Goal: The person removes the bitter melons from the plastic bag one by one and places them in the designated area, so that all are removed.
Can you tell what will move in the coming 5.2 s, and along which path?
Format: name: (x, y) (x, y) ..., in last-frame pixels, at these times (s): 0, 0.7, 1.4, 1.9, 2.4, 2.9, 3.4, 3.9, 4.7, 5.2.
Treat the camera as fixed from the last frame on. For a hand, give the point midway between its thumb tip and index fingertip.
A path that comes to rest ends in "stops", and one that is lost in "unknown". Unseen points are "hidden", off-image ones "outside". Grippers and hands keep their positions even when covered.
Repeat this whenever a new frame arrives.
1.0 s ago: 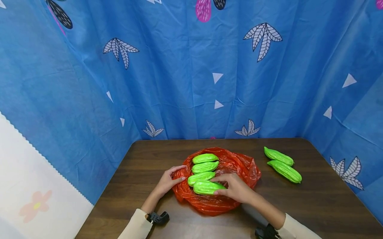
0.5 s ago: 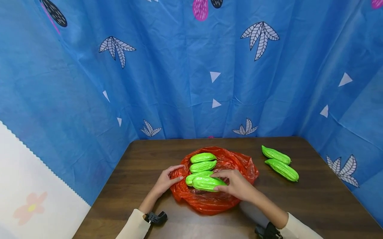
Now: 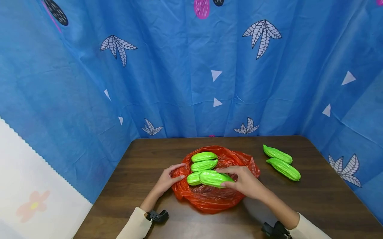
green bitter melon: (216, 179) (230, 176) (243, 173) (253, 171) (263, 168) (273, 166) (283, 165) (292, 163) (303, 165) (307, 167)
right hand: (219, 180) (233, 177) (247, 175) (258, 172) (270, 170) (281, 169) (291, 167) (299, 166) (312, 168) (317, 169)

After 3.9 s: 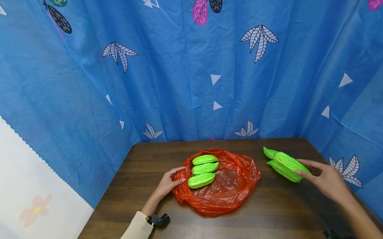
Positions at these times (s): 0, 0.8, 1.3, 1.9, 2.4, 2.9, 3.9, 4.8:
green bitter melon: (292, 165) (303, 166) (308, 168) (310, 172) (312, 175) stops
right hand: (299, 167) (312, 169) (317, 170) (321, 173) (323, 176) (324, 177) (323, 177) (312, 168)

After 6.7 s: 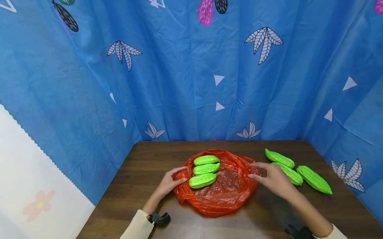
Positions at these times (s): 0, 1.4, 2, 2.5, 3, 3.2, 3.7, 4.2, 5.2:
green bitter melon: (202, 181) (202, 181) (202, 181) (203, 180) (203, 181) (202, 180) (202, 180) (203, 179) (208, 175)
right hand: (250, 173) (218, 175) (210, 177) (208, 178) (207, 180) (207, 181) (207, 181) (207, 181) (214, 177)

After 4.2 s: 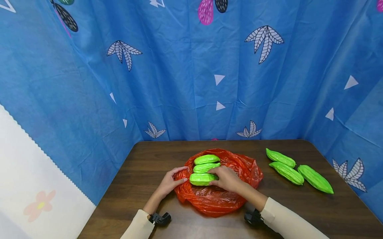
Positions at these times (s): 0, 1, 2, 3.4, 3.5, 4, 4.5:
green bitter melon: (203, 179) (209, 175) (222, 173) (247, 171) (249, 172) (259, 175) (270, 178)
right hand: (208, 181) (215, 177) (229, 176) (254, 175) (256, 176) (266, 179) (276, 183)

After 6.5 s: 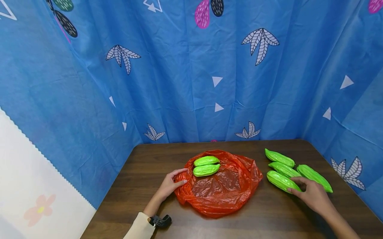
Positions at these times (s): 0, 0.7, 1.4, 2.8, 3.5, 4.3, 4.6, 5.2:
right hand: (291, 186) (292, 186) (289, 182) (247, 178) (229, 177) (214, 170) (211, 169) (209, 170)

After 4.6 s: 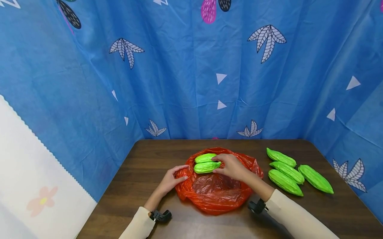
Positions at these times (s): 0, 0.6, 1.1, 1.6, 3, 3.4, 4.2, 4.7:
green bitter melon: (207, 167) (207, 168) (206, 168) (206, 169) (214, 163) (218, 162) (227, 163) (231, 165)
right hand: (212, 167) (210, 167) (209, 168) (209, 170) (218, 165) (223, 164) (231, 166) (237, 168)

